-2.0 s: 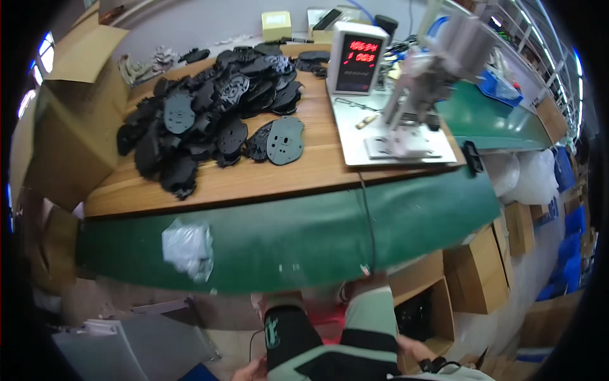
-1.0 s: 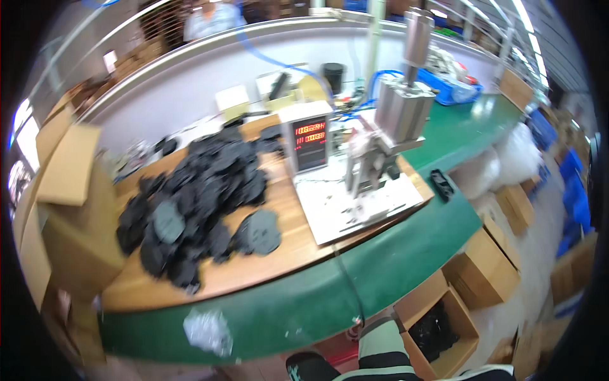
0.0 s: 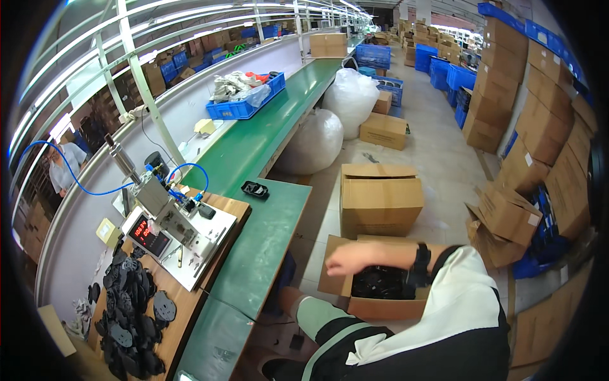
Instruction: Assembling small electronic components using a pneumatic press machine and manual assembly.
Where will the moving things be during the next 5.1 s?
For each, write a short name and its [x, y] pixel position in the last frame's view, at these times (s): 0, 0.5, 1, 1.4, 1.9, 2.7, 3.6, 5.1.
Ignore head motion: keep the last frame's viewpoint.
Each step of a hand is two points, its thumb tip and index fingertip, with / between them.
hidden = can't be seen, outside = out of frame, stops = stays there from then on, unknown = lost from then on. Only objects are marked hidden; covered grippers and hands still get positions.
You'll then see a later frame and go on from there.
dark grey oval plastic plate: [165, 308] [165, 308] [162, 303] [164, 304] [167, 299] [241, 270] [274, 266] [211, 239]
left hand: outside [155, 371]/[144, 363] [157, 350]/[144, 343] [144, 355]/[139, 352] [135, 364]/[128, 357] [127, 370]/[116, 371] [188, 315]/[169, 314] [199, 324]/[181, 308]
right hand: [329, 274]/[333, 271] [185, 273]/[192, 274] [171, 331]/[151, 317] [179, 329]/[158, 312] [176, 308]/[164, 299] [237, 258]/[231, 261] [288, 286]/[276, 278] [222, 245]/[208, 244]

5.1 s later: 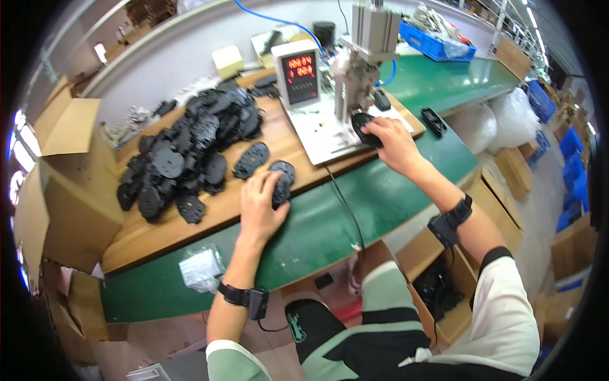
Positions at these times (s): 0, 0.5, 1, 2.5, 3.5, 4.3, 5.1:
dark grey oval plastic plate: [367, 130] [351, 122] [356, 130] [359, 128] [359, 126] hidden hidden
black oval plastic plate: [280, 183] [260, 171] [257, 174] [269, 182] [264, 182] [344, 130] [349, 129]
left hand: [281, 203]/[278, 173] [263, 179]/[257, 165] [259, 184]/[253, 166] [265, 199]/[269, 177] [262, 192]/[262, 173] [335, 152]/[352, 134] [341, 151]/[355, 133]
right hand: [380, 142]/[368, 131] [364, 127]/[353, 120] [367, 133]/[359, 128] [368, 148]/[359, 135] [363, 146]/[356, 136] [428, 289]/[430, 283] [401, 300]/[408, 294]

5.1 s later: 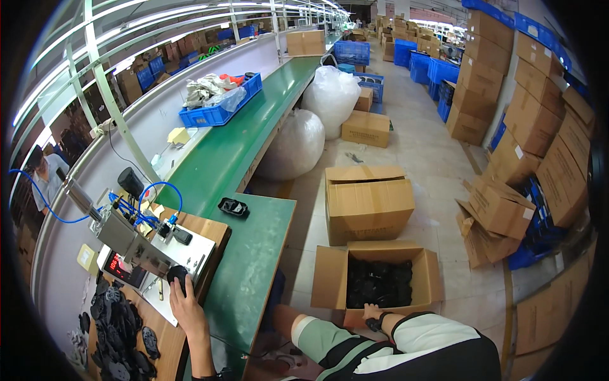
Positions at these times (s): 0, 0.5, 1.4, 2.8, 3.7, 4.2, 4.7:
black oval plastic plate: [179, 279] [184, 276] [177, 272] [176, 280] [227, 272] [305, 283] hidden
black oval plastic plate: [150, 343] [150, 343] [150, 343] [173, 355] [179, 289] [182, 274] [179, 277]
left hand: [188, 298]/[185, 278] [199, 293]/[185, 274] [191, 287]/[171, 266] [190, 372]/[178, 355] [194, 300]/[190, 279] [193, 287]/[191, 267] [194, 287]/[191, 270]
right hand: [361, 316]/[364, 305] [367, 307]/[367, 306] [201, 279]/[186, 275] [191, 288]/[188, 286] [246, 275]/[235, 267] [322, 289]/[312, 283] [363, 299]/[363, 296]

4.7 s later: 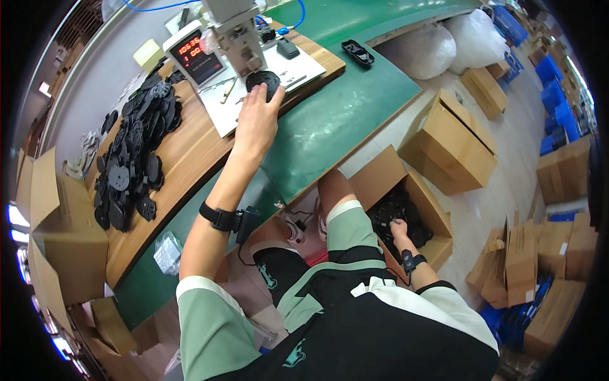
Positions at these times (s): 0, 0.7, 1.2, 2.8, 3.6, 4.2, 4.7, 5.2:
black oval plastic plate: [263, 86] [263, 91] [263, 91] [402, 192] hidden hidden hidden hidden
black oval plastic plate: hidden hidden hidden [174, 164] [263, 178] [275, 83] [275, 83] [269, 86]
black oval plastic plate: hidden hidden hidden [146, 196] [146, 196] [166, 171] [167, 170] [174, 165]
left hand: [268, 105]/[278, 87] [269, 109]/[276, 87] [255, 117]/[248, 85] [181, 174]/[174, 165] [243, 183]/[238, 178] [175, 168]/[172, 165] [188, 171]/[183, 162] [188, 171]/[183, 164]
right hand: [389, 222]/[391, 219] [372, 180]/[370, 175] [277, 101]/[264, 90] [406, 195]/[407, 187] [278, 183]/[258, 173] [289, 95]/[278, 88] [292, 94]/[280, 85] [286, 100]/[275, 92]

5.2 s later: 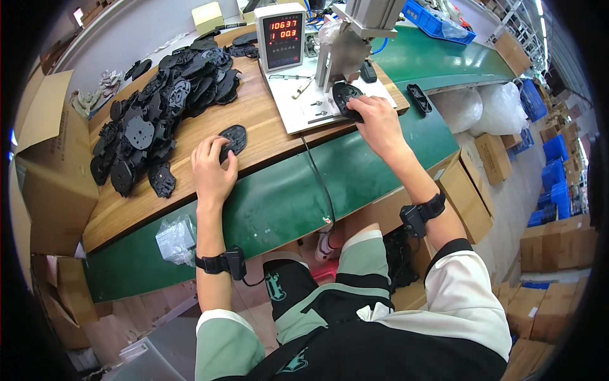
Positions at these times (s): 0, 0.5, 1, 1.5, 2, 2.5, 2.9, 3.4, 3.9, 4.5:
black oval plastic plate: [348, 100] [347, 101] [347, 99] [346, 99] [346, 95] [408, 221] [382, 267] hidden hidden hidden
black oval plastic plate: [231, 142] [236, 138] [262, 145] [251, 135] [271, 125] [361, 100] [362, 100] [365, 103] [358, 106] [360, 102]
black oval plastic plate: [162, 180] [162, 180] [162, 180] [162, 180] [162, 180] [162, 180] [162, 180] [162, 180] [162, 180] [235, 157]
left hand: [230, 153]/[227, 143] [239, 162]/[237, 141] [259, 167]/[267, 142] [248, 154]/[253, 129] [265, 148]/[272, 124] [337, 118]/[353, 100] [341, 116]/[355, 101] [337, 119]/[360, 94] [280, 131]/[274, 95] [239, 178]/[242, 158]
right hand: [359, 120]/[353, 108] [357, 119]/[353, 108] [358, 118]/[352, 107] [359, 118]/[352, 106] [362, 108]/[356, 98] [409, 226]/[412, 218] [386, 267]/[387, 261] [389, 196]/[391, 179] [357, 114]/[349, 105] [350, 117]/[346, 111]

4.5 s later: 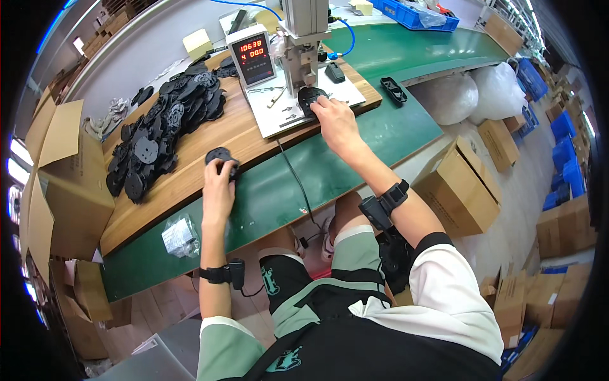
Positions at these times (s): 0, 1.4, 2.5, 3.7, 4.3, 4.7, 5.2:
black oval plastic plate: [222, 162] [312, 100] [311, 102] [313, 101] [425, 244] hidden hidden
black oval plastic plate: hidden hidden hidden [226, 132] [308, 101] [314, 98] [313, 99]
left hand: [230, 181]/[231, 163] [311, 120]/[322, 103] [266, 130]/[262, 97] [229, 138]/[226, 125] [317, 115]/[323, 105] [322, 112]/[329, 100] [318, 117]/[327, 106]
right hand: [322, 117]/[317, 113] [398, 257]/[399, 249] [328, 120]/[317, 106] [325, 109]/[317, 105] [425, 249]/[427, 243] [403, 266]/[404, 261] [395, 260]/[396, 255]

